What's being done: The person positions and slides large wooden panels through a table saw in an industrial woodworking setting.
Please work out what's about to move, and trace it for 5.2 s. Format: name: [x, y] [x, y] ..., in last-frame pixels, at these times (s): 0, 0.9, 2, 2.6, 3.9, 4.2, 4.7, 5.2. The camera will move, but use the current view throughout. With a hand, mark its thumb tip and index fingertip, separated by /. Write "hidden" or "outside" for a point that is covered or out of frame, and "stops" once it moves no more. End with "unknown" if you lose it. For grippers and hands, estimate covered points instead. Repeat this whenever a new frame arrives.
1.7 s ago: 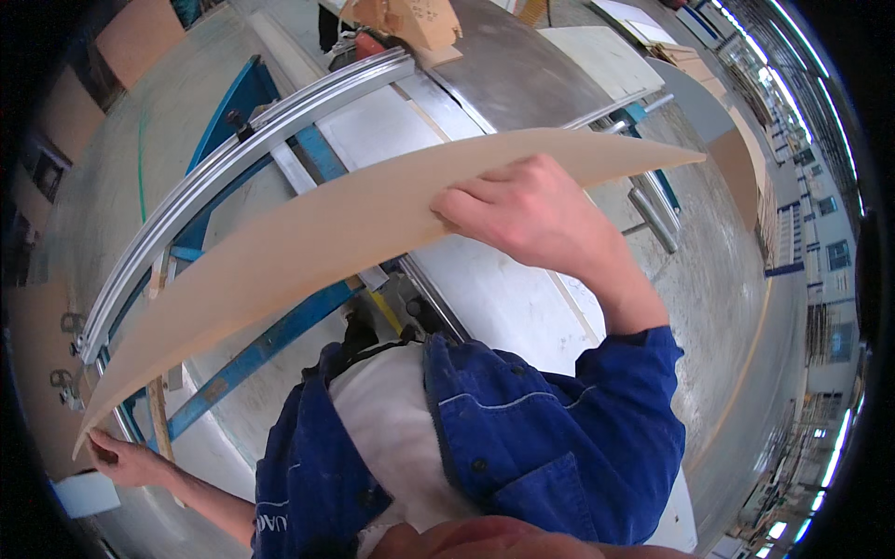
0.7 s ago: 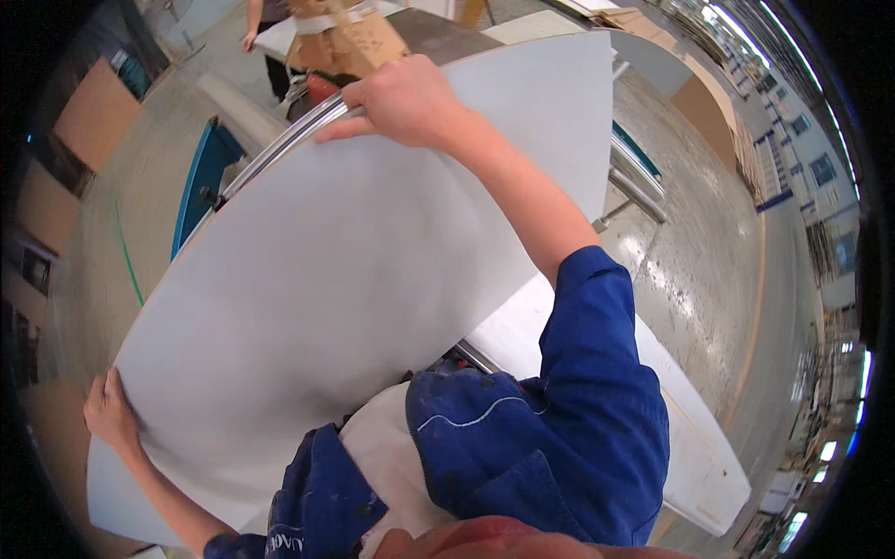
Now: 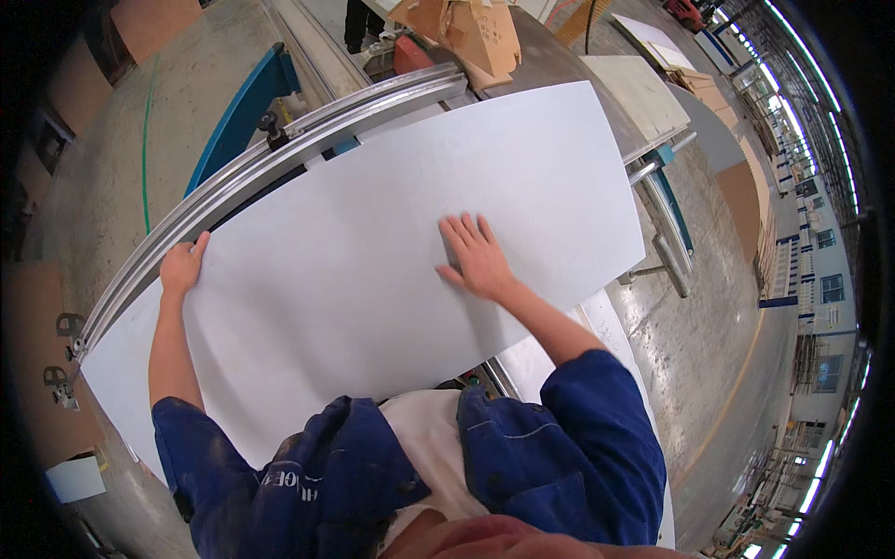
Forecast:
large white and brown wooden panel: [385, 259] [379, 287] [377, 244] [377, 237] [382, 202] [363, 186] [355, 164] [345, 146]
aluminium sliding saw table with fence: [538, 361] [538, 361] [538, 321] [538, 314] [521, 302] [508, 293] [500, 273] [488, 249]
left hand: [206, 235]/[191, 251] [262, 434]/[275, 418] [257, 400]/[268, 381] [251, 403]/[262, 389] [412, 351]/[412, 355] [422, 272]/[422, 285] [409, 250]/[406, 254] [397, 227]/[397, 236]
right hand: [443, 268]/[446, 223] [474, 370]/[466, 313] [475, 309]/[464, 249] [474, 310]/[456, 257] [458, 281]/[441, 232] [446, 262]/[430, 213] [428, 238]/[412, 190] [413, 218]/[399, 172]

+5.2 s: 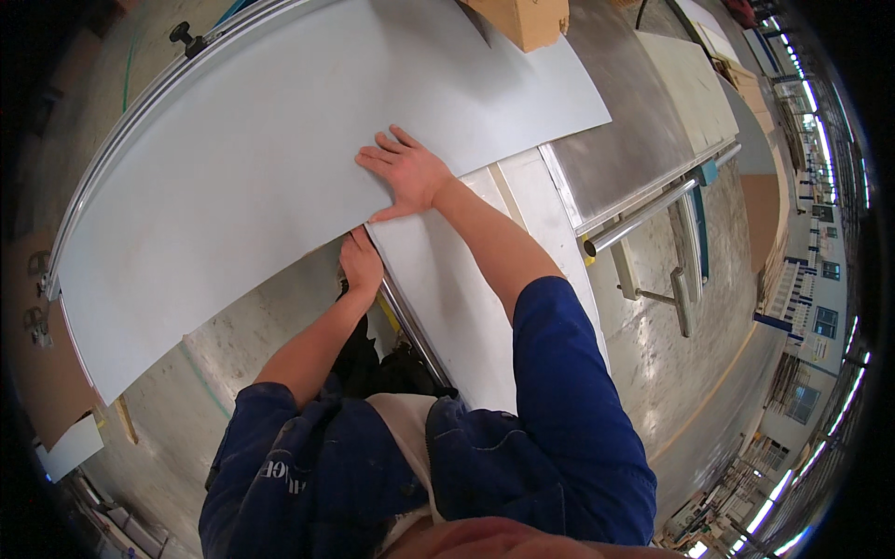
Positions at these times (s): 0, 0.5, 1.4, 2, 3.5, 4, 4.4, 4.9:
large white and brown wooden panel: [291, 123] [282, 106] [266, 81] [255, 71] [235, 113] [248, 127] [270, 163] [311, 216]
aluminium sliding saw table with fence: [461, 286] [441, 256] [417, 201] [398, 174] [455, 205] [492, 285] [518, 336] [531, 373]
left hand: [359, 222]/[363, 226] [344, 196]/[352, 203] [326, 154]/[336, 169] [316, 131]/[330, 148] [175, 247]/[183, 242] [191, 280]/[200, 270] [214, 310]/[223, 301] [205, 393]/[207, 380]
right hand: [377, 218]/[362, 156] [364, 188]/[350, 128] [345, 145]/[332, 92] [336, 124]/[325, 73] [389, 265]/[395, 207] [417, 306]/[424, 257] [441, 337]/[449, 298] [468, 395]/[483, 362]

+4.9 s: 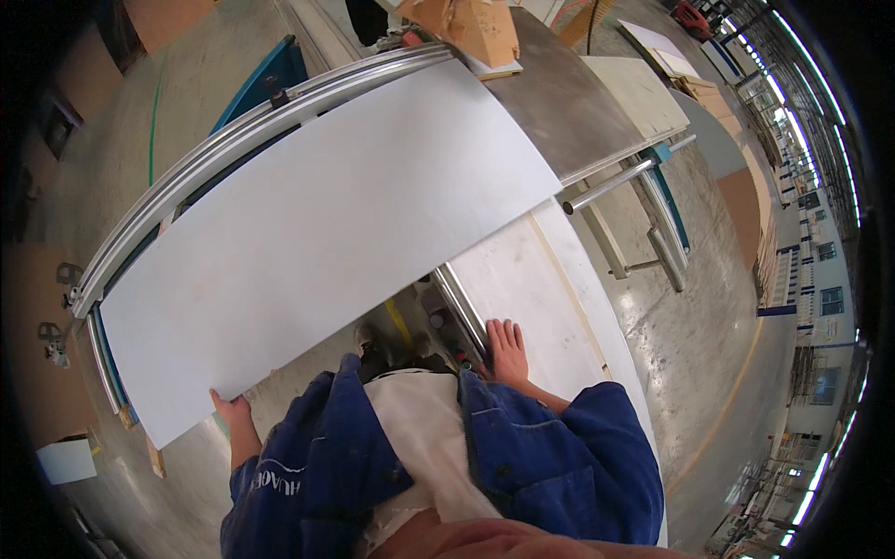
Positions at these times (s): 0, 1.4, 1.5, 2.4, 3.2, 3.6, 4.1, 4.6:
large white and brown wooden panel: [329, 224] [369, 247] [370, 244] [374, 248] [374, 229] [371, 213] [363, 179] [346, 145]
aluminium sliding saw table with fence: [538, 314] [531, 343] [531, 343] [531, 343] [529, 315] [520, 300] [496, 290] [475, 262]
left hand: [211, 384]/[215, 376] [238, 404]/[249, 384] [256, 401]/[253, 380] [244, 410]/[249, 390] [232, 393]/[244, 384] [231, 384]/[240, 372] [419, 283]/[423, 291] [393, 220]/[394, 230]
right hand: [482, 365]/[492, 322] [465, 323]/[455, 262] [467, 323]/[454, 261] [480, 314]/[464, 256] [473, 297]/[459, 245] [463, 278]/[448, 227] [441, 246]/[427, 198] unknown

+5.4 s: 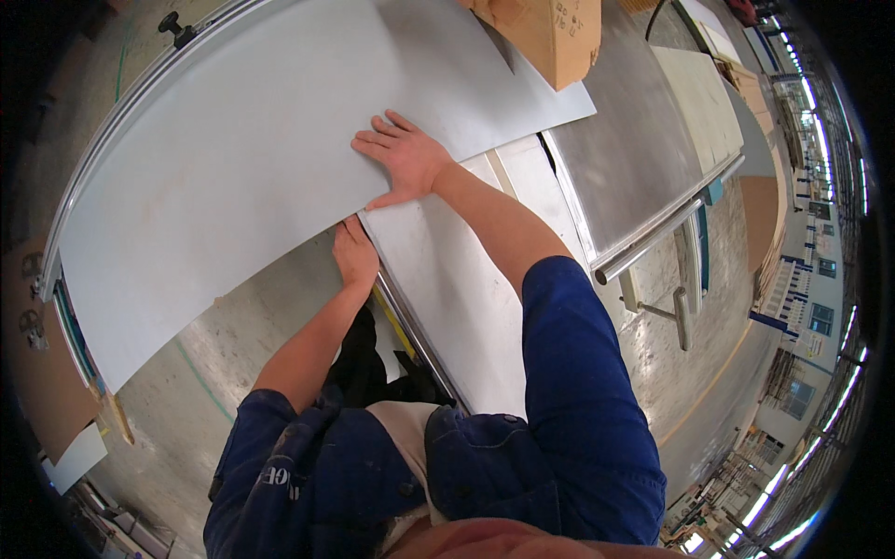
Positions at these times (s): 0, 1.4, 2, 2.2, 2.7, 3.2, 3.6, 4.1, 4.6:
large white and brown wooden panel: [287, 119] [227, 116] [248, 104] [251, 100] [262, 113] [277, 176] [300, 211] [327, 224] [328, 257]
aluminium sliding saw table with fence: [454, 273] [403, 205] [483, 241] [493, 271] [534, 338] [547, 383] [558, 380] [564, 392] [563, 449]
left hand: [350, 213]/[355, 219] [192, 237]/[200, 229] [189, 237]/[197, 229] [190, 235]/[201, 226] [198, 237]/[209, 227] [242, 315]/[248, 304] [245, 366]/[250, 357] [200, 415]/[203, 400] [225, 438]/[198, 431]
right hand: [375, 206]/[358, 141] [368, 141]/[356, 86] [407, 275]/[412, 222] [411, 278]/[413, 234] [421, 281]/[423, 250] [466, 339]/[472, 317] [493, 363]/[504, 340] [505, 404]/[519, 375] [479, 409]/[501, 382]

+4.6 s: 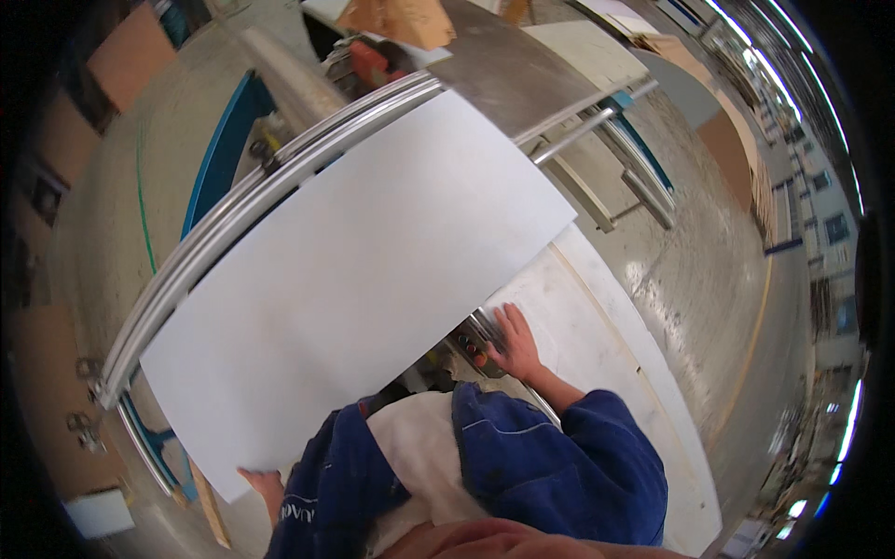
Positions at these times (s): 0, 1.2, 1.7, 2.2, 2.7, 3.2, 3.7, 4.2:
large white and brown wooden panel: [343, 279] [372, 269] [421, 335] [469, 496] [676, 426] [664, 308] [587, 300] [603, 327]
aluminium sliding saw table with fence: [573, 342] [614, 377] stops
left hand: [265, 457]/[237, 454] [216, 463]/[221, 449] [187, 471]/[189, 460] [143, 406]/[152, 397] [510, 146]/[452, 120] [552, 336]/[537, 311] [523, 339]/[508, 310] [491, 311]/[487, 312]
right hand: [490, 347]/[497, 310] [482, 288]/[471, 273] [537, 375]/[524, 359] [626, 512]/[628, 505] [737, 457]/[748, 460] [764, 280]/[763, 290] [669, 286]/[669, 298] [661, 295]/[667, 288]

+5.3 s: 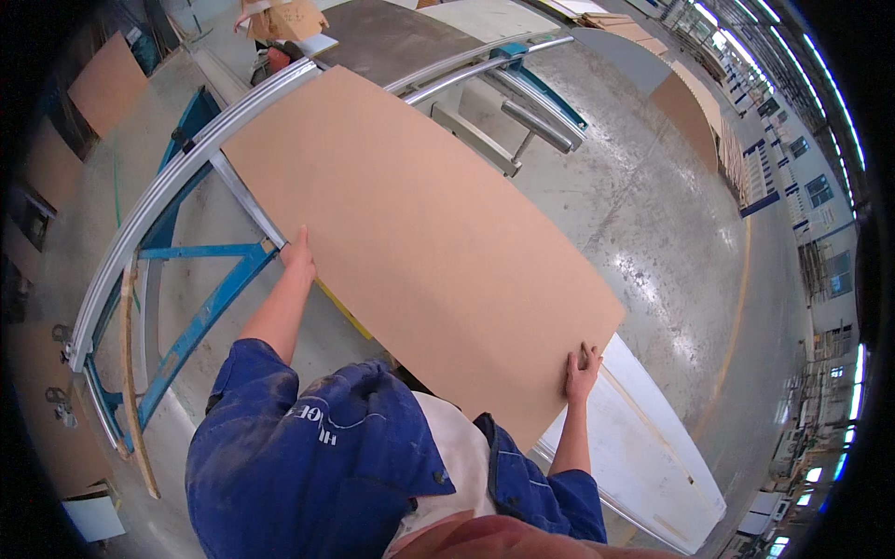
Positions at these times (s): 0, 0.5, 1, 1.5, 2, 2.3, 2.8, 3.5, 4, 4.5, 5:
large white and brown wooden panel: [427, 238] [447, 266] [458, 269] [453, 261] [473, 273] [482, 277] [465, 251] [419, 219] [418, 258] [427, 326] [373, 231]
aluminium sliding saw table with fence: [482, 314] [482, 314] [587, 415] [585, 403] [576, 402] [565, 399] [577, 397] [543, 373] [547, 404] [525, 391] [485, 342]
left hand: [304, 226]/[301, 230] [363, 291]/[341, 296] [394, 326]/[356, 327] [386, 327]/[353, 329] [385, 339]/[376, 330] [443, 412]/[443, 402] [518, 419]/[492, 402] [502, 395]/[468, 377] [505, 411]/[468, 392] [473, 383]/[447, 380] [434, 339]/[402, 328]
right hand: [571, 355]/[584, 344] [557, 359]/[571, 338] [528, 392]/[528, 356] [527, 393]/[521, 354] [532, 400]/[525, 364] [523, 393]/[516, 356] [506, 363]/[499, 327] [470, 325]/[459, 289] [479, 349]/[467, 316] [440, 310]/[425, 276] [402, 266]/[388, 237]

